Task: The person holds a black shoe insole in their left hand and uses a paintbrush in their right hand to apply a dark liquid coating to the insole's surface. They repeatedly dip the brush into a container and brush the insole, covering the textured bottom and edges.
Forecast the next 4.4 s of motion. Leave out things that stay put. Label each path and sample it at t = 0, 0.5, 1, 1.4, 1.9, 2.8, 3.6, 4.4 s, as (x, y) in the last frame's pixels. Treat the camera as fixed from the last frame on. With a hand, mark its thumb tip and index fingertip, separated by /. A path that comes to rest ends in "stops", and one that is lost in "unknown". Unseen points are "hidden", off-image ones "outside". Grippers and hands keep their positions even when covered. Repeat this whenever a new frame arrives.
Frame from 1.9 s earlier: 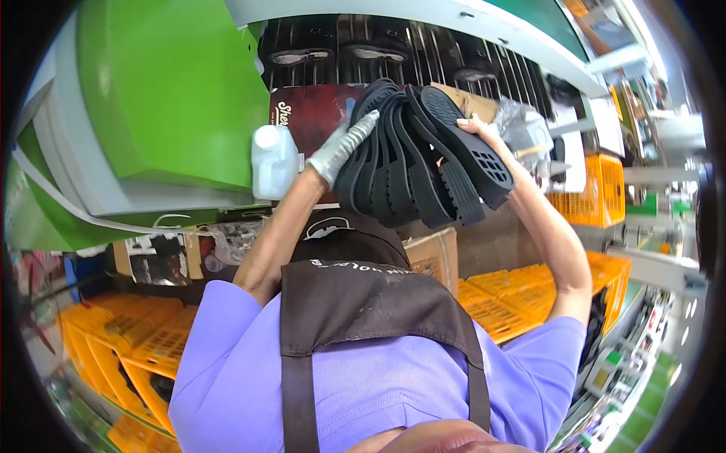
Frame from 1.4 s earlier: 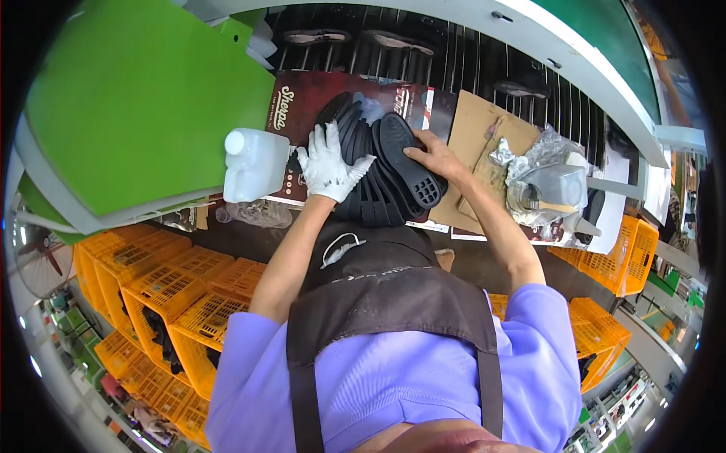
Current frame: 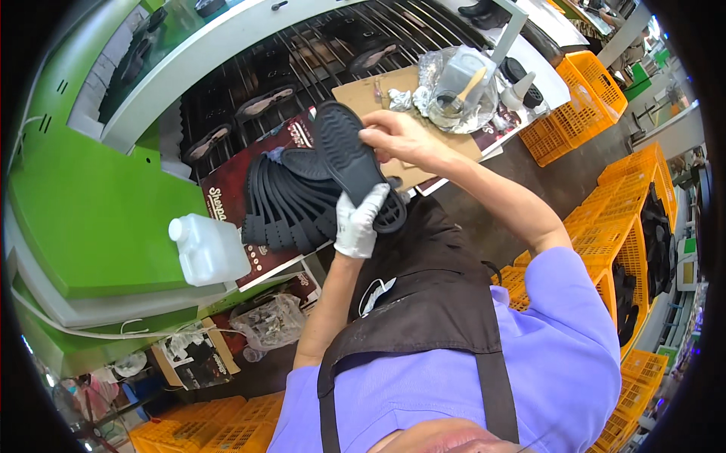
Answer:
black shoe sole: (357, 165) (401, 147) (398, 146) (388, 148) (387, 144) (389, 131) (387, 139) (401, 146)
paintbrush with pale wooden handle: (468, 88) (468, 89) (461, 98) (472, 105) (476, 105) (454, 109) (450, 110) (417, 138)
left hand: (380, 186)/(382, 175) (373, 156)/(415, 149) (424, 158)/(407, 134) (425, 156)/(398, 130) (423, 155)/(405, 135) (430, 132)/(418, 110) (426, 135)/(416, 117) (435, 165)/(432, 159)
right hand: (366, 131)/(363, 123) (472, 84)/(470, 83) (455, 101)/(459, 100) (461, 105)/(469, 110) (476, 114)/(473, 111) (451, 121)/(459, 112) (451, 116)/(456, 112) (414, 151)/(418, 140)

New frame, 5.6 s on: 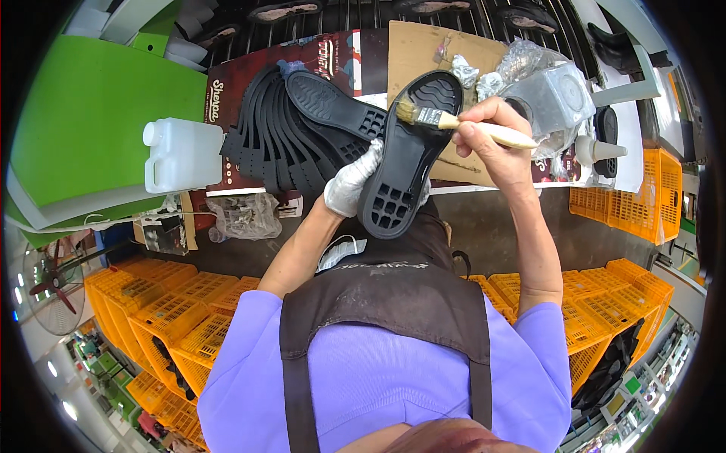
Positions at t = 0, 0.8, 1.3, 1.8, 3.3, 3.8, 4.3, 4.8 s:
black shoe sole: (410, 153) (405, 151) (399, 138) (391, 130) (403, 158) (401, 163) (412, 163) (402, 149)
paintbrush with pale wooden handle: (463, 125) (479, 114) (440, 157) (431, 173) (500, 152) (470, 147) (485, 127) (471, 140)
left hand: (368, 140)/(417, 150) (367, 132)/(417, 145) (359, 122)/(406, 129) (368, 114)/(397, 110) (384, 115)/(419, 145) (365, 124)/(414, 142) (391, 147)/(423, 153) (397, 160)/(400, 128)
right hand: (461, 127)/(465, 122) (478, 111)/(480, 111) (435, 158)/(436, 153) (431, 176)/(432, 169) (507, 164)/(504, 153) (476, 167)/(468, 154) (483, 132)/(483, 119) (464, 124)/(461, 136)

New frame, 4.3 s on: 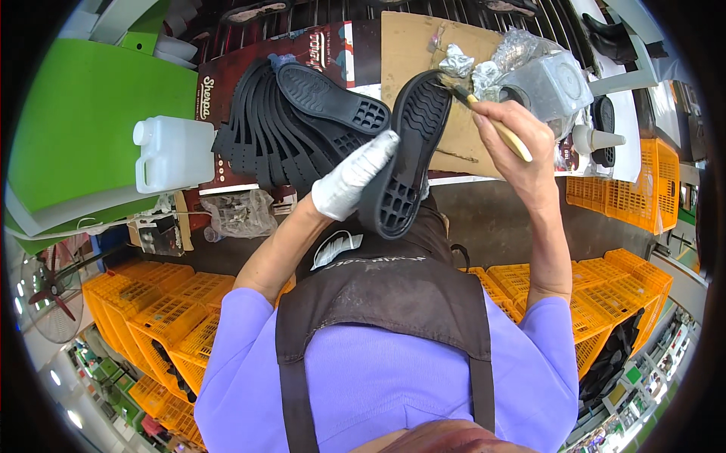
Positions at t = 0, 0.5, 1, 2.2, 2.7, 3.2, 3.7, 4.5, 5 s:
black shoe sole: (408, 153) (398, 139) (377, 129) (365, 133) (363, 143) (365, 148) (362, 139) (345, 121) (305, 116)
paintbrush with pale wooden handle: (483, 114) (469, 128) (409, 197) (399, 159) (425, 100) (412, 138) (391, 162) (417, 129) (426, 153)
left hand: (387, 137)/(420, 143) (393, 150)/(395, 118) (332, 115)/(389, 128) (332, 135)/(371, 133) (328, 134)/(378, 143) (322, 128)/(371, 133) (325, 126)/(368, 128) (330, 130)/(360, 116) (345, 157)/(335, 97)
right hand: (482, 120)/(481, 107) (462, 111)/(459, 124) (418, 226)/(403, 211) (397, 149)/(396, 160) (409, 103)/(408, 89) (422, 157)/(405, 147) (392, 179)/(382, 164) (415, 134)/(408, 124) (419, 155)/(414, 149)

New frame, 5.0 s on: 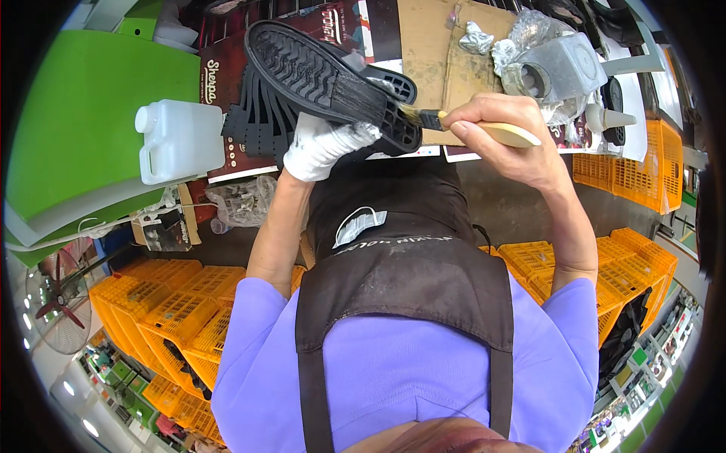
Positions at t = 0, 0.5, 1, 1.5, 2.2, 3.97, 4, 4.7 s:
black shoe sole: (335, 88) (347, 153) (388, 153) (365, 133) (387, 125) (393, 134) (389, 133) (407, 130)
paintbrush with pale wooden handle: (467, 126) (474, 113) (474, 149) (477, 131) (452, 94) (494, 34) (498, 30) (454, 18)
small crumpled white rag: (475, 39) (475, 39) (475, 39) (475, 39) (475, 39) (475, 39) (475, 39) (434, 43)
left hand: (382, 130)/(363, 70) (356, 102)/(368, 80) (379, 114)/(394, 103) (371, 104)/(372, 77) (319, 95)/(397, 105) (334, 115)/(396, 120) (332, 113)/(393, 117) (363, 103)/(415, 113)
right hand: (461, 127)/(454, 121) (452, 106)/(458, 114) (446, 138)/(454, 155) (500, 89)/(483, 112) (451, 112)/(438, 95) (467, 26)/(464, 19) (475, 22)/(472, 16) (439, 50)/(439, 36)

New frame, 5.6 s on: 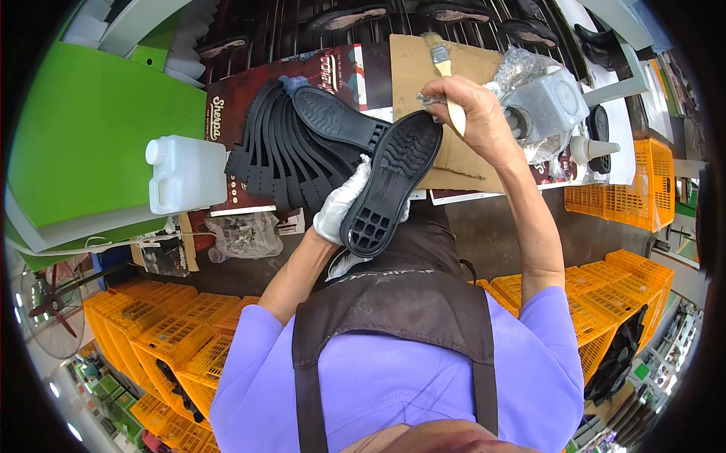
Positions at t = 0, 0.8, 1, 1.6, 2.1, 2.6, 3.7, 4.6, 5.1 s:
black shoe sole: (391, 181) (369, 167) (339, 157) hidden hidden hidden hidden hidden hidden
black shoe sole: (343, 120) (343, 120) (343, 120) (343, 120) (344, 120) (286, 56) (441, 116) (436, 124) (446, 131)
paintbrush with pale wooden handle: (446, 82) (477, 86) (473, 84) (471, 124) (480, 140) (547, 141) (542, 148) (555, 165) (518, 169)
small crumpled white rag: (432, 103) (460, 101) (457, 103) (468, 97) stops
left hand: (358, 163)/(398, 165) (336, 155)/(379, 150) (291, 146)/(349, 136) outside (387, 163)/(400, 115) (284, 42)/(236, 30) (392, 124)/(442, 136) (476, 146)/(472, 105) (485, 163)/(464, 102)
right hand: (435, 105)/(433, 90) (471, 103)/(466, 89) (461, 98)/(460, 85) (460, 138)/(456, 122) (464, 145)/(464, 129) (539, 132)/(539, 131) (532, 152)/(530, 145) (565, 184)/(555, 157) (509, 180)/(514, 155)

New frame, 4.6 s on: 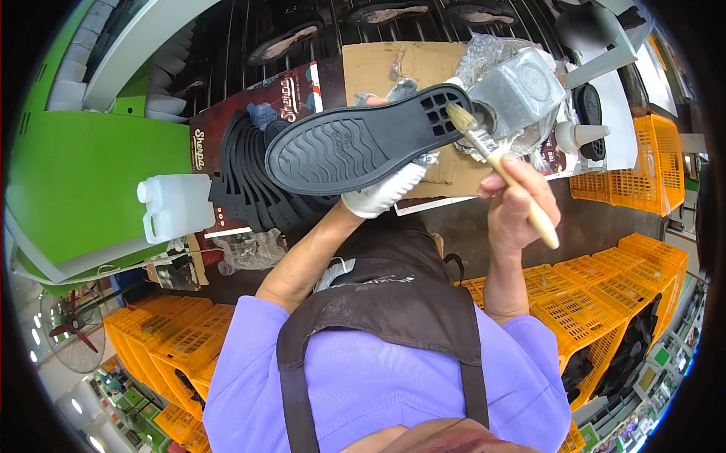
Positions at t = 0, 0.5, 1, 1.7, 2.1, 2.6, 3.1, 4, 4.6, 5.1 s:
black shoe sole: (369, 142) (377, 149) (373, 151) (384, 151) (389, 151) (405, 158) (399, 173) (390, 185) (371, 180) (360, 179)
paintbrush with pale wooden handle: (501, 170) (448, 182) (482, 165) (423, 184) (403, 184) (396, 192) (401, 186) (419, 139) (413, 143) (399, 165)
left hand: (424, 155)/(413, 111) (432, 172)/(402, 110) (425, 164)/(410, 119) (391, 134)/(401, 113) (387, 129)/(406, 120) (428, 192)/(431, 170) (428, 219)/(429, 202) (387, 229)/(403, 203) (353, 195)/(386, 185) (326, 179)/(374, 177)
right hand: (513, 192)/(505, 158) (436, 196)/(444, 166) (467, 171)/(478, 152) (406, 195)/(418, 165) (383, 195)/(392, 170) (377, 205)/(383, 180) (388, 202)/(390, 184) (410, 146)/(404, 132) (402, 147)/(395, 134) (388, 172)/(381, 160)

